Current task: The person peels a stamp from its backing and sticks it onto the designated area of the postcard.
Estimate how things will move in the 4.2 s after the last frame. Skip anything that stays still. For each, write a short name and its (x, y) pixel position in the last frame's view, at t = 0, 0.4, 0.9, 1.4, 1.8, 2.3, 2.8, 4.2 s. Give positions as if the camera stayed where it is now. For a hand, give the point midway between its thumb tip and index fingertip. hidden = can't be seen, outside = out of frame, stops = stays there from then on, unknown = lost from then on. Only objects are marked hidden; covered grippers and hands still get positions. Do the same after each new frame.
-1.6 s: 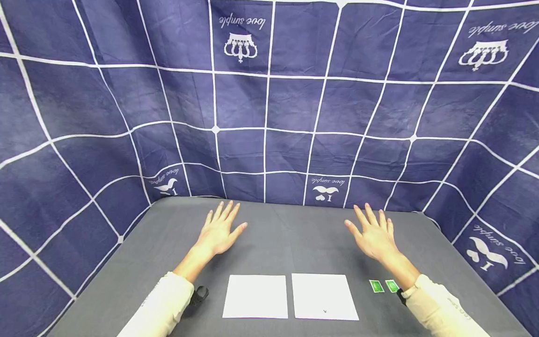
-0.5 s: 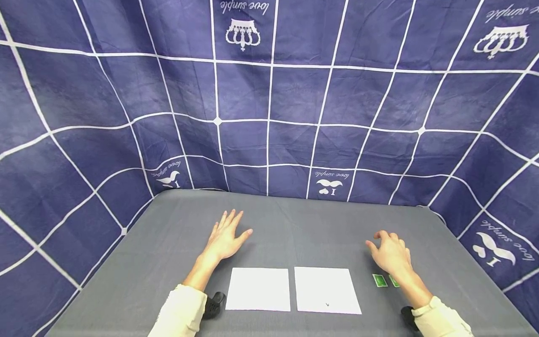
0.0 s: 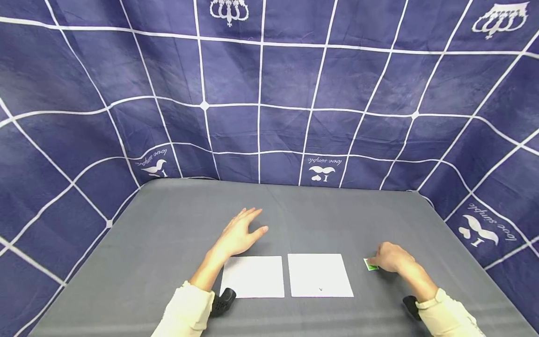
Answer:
green postage stamp: (371, 265) (371, 264) (371, 262) (363, 247) (329, 233) (277, 226) (266, 226) (267, 217)
left hand: (261, 222) (315, 238) (334, 250) (335, 250) (306, 236) (266, 225) (259, 228) (261, 220)

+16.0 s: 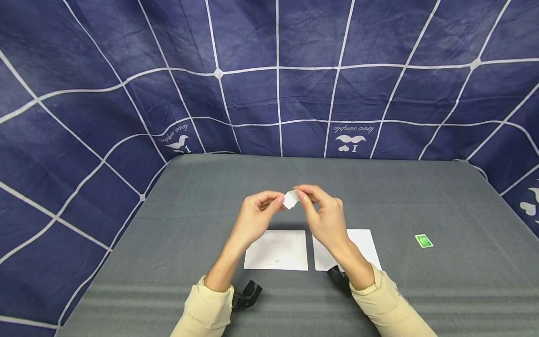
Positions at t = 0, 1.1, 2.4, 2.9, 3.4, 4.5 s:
white stamp backing paper: (289, 200) (281, 196) (230, 201) (222, 205) stops
left hand: (282, 201) (273, 197) (220, 201) (209, 206) (208, 194) (286, 193)

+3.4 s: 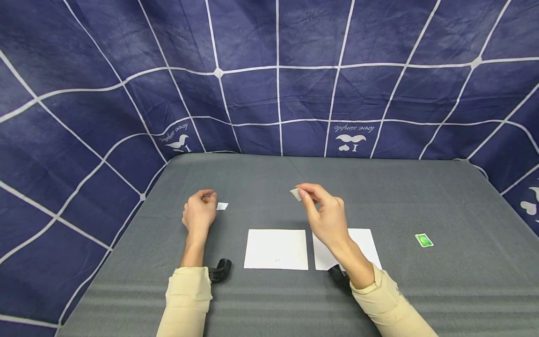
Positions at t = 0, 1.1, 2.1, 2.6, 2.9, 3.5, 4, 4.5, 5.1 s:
left hand: (208, 193) (286, 193) (285, 195) (286, 193) (286, 193) (284, 191) (274, 200) (265, 234) (267, 248)
right hand: (296, 191) (293, 192) (288, 195) (288, 200) (290, 198) (294, 197) (297, 195) stops

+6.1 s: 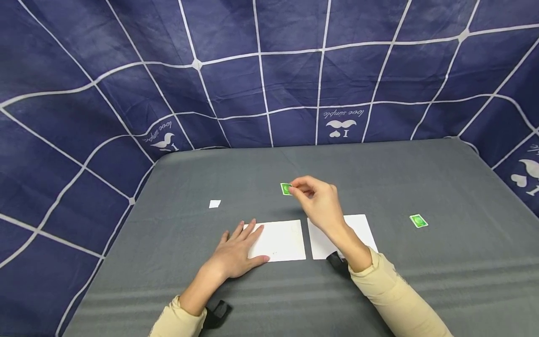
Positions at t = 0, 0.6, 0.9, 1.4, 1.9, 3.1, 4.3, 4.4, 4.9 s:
green postage stamp: (287, 189) (288, 198) (287, 202) (287, 208) (291, 224) (289, 228) stops
right hand: (288, 188) (289, 198) (288, 202) (287, 208) (292, 225) (289, 230) stops

